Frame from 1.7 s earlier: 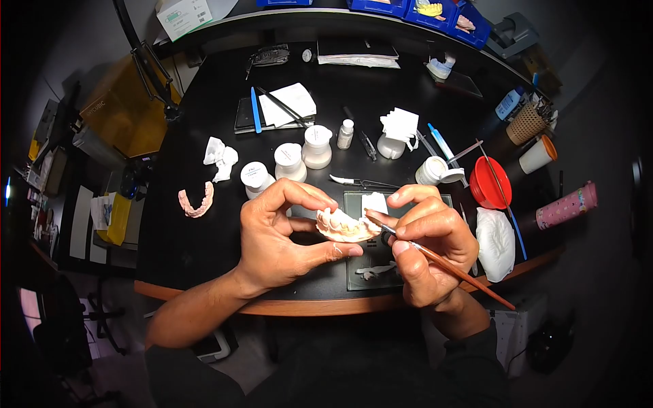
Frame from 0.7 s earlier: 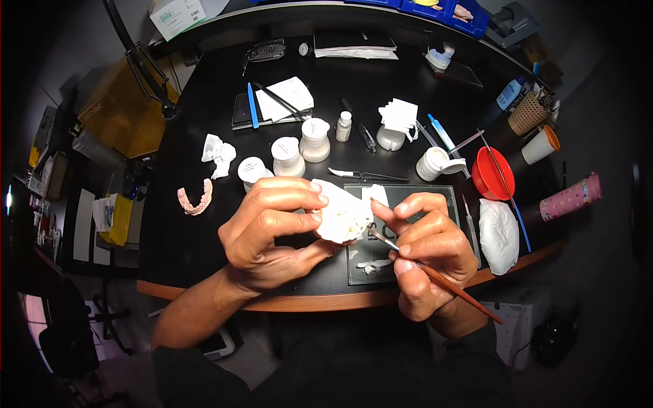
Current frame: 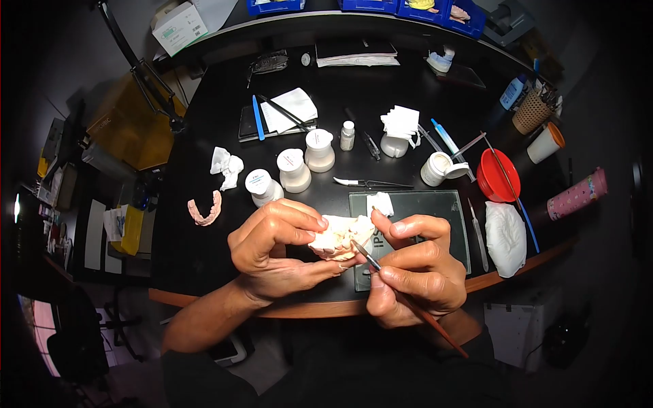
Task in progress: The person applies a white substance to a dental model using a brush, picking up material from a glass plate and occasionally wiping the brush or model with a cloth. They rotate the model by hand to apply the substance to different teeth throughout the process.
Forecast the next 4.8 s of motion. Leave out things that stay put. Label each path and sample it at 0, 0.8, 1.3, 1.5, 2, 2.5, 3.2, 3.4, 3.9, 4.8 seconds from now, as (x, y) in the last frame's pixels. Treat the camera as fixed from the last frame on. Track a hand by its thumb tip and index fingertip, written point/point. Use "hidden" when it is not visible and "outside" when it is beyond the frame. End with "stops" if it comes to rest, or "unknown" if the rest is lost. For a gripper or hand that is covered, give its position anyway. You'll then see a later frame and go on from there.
pale plaster dental model with base: (342, 237) (335, 225) stops
fine brush with reddish-brown wooden handle: (411, 301) (409, 293) (400, 285) stops
left hand: (345, 261)/(309, 240) (348, 250)/(306, 226) stops
right hand: (374, 272)/(382, 271) (370, 265)/(377, 261) (364, 256)/(367, 251) (365, 260)/(368, 251) (364, 255)/(369, 245) (368, 254)/(370, 247) (363, 256)/(368, 246) stops

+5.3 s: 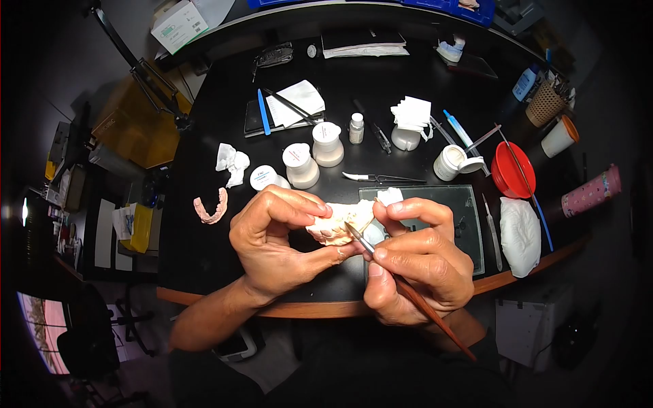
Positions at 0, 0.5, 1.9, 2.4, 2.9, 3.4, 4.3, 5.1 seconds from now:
fine brush with reddish-brown wooden handle: (410, 293) (412, 292) (413, 293) (445, 286) (442, 289) (466, 211) (450, 208) (450, 209)
left hand: (351, 251)/(309, 223) (352, 251)/(310, 223) (352, 252)/(310, 224) (343, 238)/(316, 232) (326, 247)/(316, 245) (345, 240)/(323, 194) (345, 241)/(330, 184) unknown
right hand: (371, 258)/(377, 251) (375, 259)/(381, 252) (374, 260)/(380, 254) (407, 265)/(405, 260) (404, 269)/(400, 265) (426, 198)/(420, 199) (402, 201)/(403, 203) (403, 202)/(404, 204)

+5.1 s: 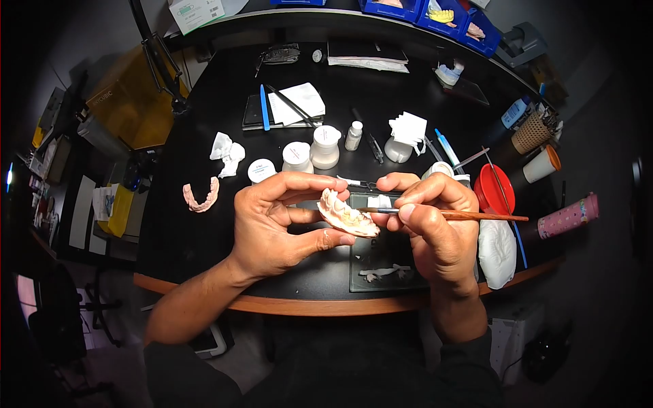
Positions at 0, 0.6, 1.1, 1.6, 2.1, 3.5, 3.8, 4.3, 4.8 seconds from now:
fine brush with reddish-brown wooden handle: (446, 214) (448, 239) (451, 228) (443, 237) (443, 238) (488, 254) (457, 307) (449, 310) (450, 308)
right hand: (405, 205)/(405, 206) (407, 222)/(409, 217) (414, 218)/(410, 213) (400, 225)/(399, 221) (401, 228)/(400, 224) (474, 243)/(474, 234) (435, 291)/(438, 289) (424, 291)/(426, 288) (422, 290)/(426, 287)

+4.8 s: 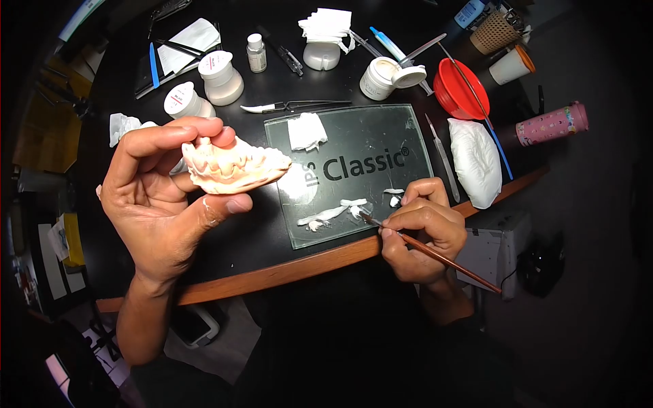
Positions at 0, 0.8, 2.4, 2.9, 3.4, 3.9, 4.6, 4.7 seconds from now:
pale plaster dental model with base: (233, 167) (244, 179) hidden (250, 185) (251, 185) (250, 184) (246, 182) (242, 178)
fine brush with reddish-brown wooden handle: (431, 252) (459, 231) (412, 171) (412, 170) (415, 169) (414, 169) (467, 187) (471, 204)
left hand: (237, 198)/(192, 129) (249, 209)/(207, 144) unknown
right hand: (388, 231)/(392, 227) (414, 222)/(415, 211) (335, 180)/(327, 175) (335, 177)/(326, 171) (337, 177)/(329, 172) (337, 177)/(328, 173) (412, 184)/(409, 169) (423, 195)/(422, 180)

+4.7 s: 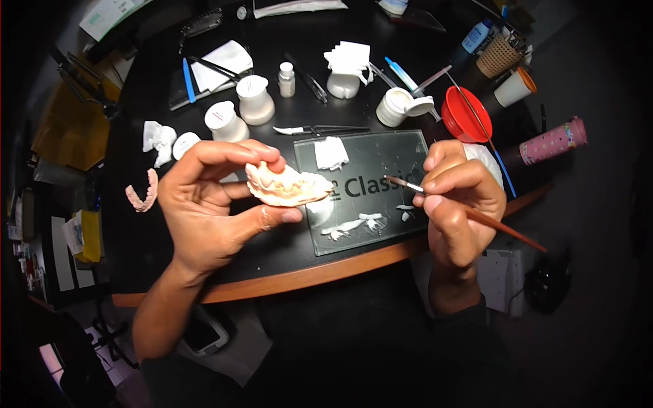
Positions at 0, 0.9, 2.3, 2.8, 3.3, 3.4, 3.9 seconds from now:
fine brush with reddish-brown wooden handle: (466, 211) (439, 257) (418, 192) (416, 193) (416, 195) (416, 194) (418, 184)
left hand: (286, 212)/(256, 158) (288, 228)/(255, 153) (296, 223)/(266, 162) unknown
right hand: (428, 205)/(427, 193) (401, 241)/(402, 237) (365, 194)/(365, 186) (367, 191)/(360, 186) (362, 194)/(361, 187) (362, 195)/(361, 187) (369, 187)/(366, 181)

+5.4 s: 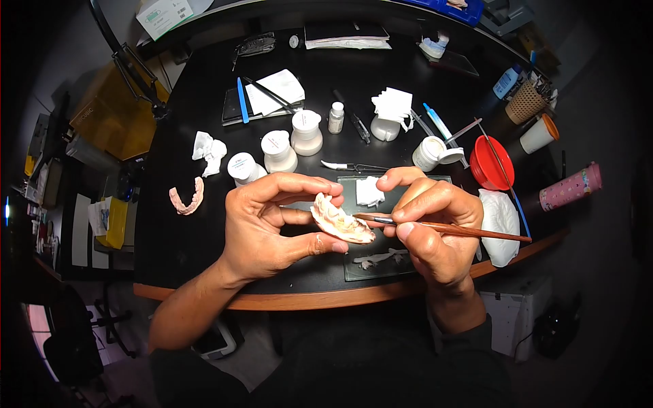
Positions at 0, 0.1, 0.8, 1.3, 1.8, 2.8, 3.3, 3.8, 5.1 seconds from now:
pale plaster dental model with base: (340, 222) (339, 223) (339, 222) (341, 223) (340, 223) (342, 227) (341, 226) hidden (330, 213)
fine brush with reddish-brown wooden handle: (443, 227) (442, 228) (444, 229) (444, 230) (445, 232) (443, 225) (444, 228) (445, 230) (450, 303)
right hand: (402, 225)/(402, 221) (402, 224)/(403, 222) (404, 225)/(405, 222) (402, 228)/(403, 224) (403, 231)/(403, 226) (407, 227)/(407, 222) (407, 229)/(407, 224) (406, 233)/(407, 226) (427, 283)/(428, 280)

